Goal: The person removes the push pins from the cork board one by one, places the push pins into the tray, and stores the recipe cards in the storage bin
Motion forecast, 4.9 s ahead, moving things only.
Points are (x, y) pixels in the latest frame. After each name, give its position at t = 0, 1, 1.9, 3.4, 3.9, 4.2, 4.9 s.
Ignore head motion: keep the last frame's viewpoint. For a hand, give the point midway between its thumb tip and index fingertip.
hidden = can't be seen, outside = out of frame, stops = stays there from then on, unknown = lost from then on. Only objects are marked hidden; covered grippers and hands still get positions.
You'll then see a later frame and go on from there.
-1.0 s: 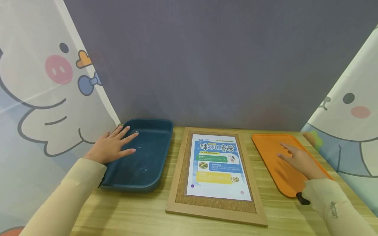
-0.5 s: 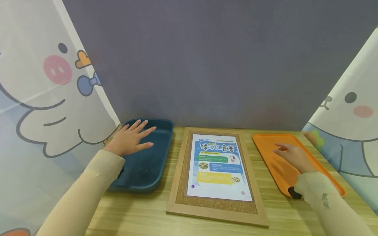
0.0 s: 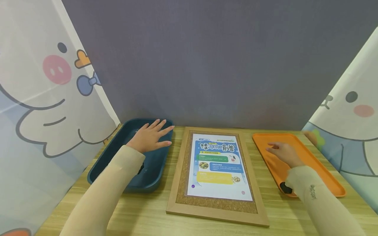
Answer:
left hand: (169, 137) (199, 143) (207, 163) (206, 170) stops
right hand: (271, 149) (255, 145) (249, 142) (239, 140) (238, 140) stops

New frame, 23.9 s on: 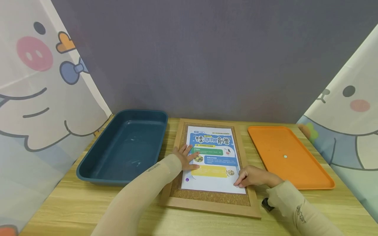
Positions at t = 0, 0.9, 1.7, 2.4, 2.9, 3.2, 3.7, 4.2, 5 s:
pink push pin: (237, 186) (237, 186) (238, 186) (238, 186) (238, 187) (238, 186) (238, 181) (242, 177) (251, 173)
right hand: (238, 191) (239, 192) (240, 193) (240, 193) (241, 194) (240, 192) (240, 187) (244, 181) (254, 177)

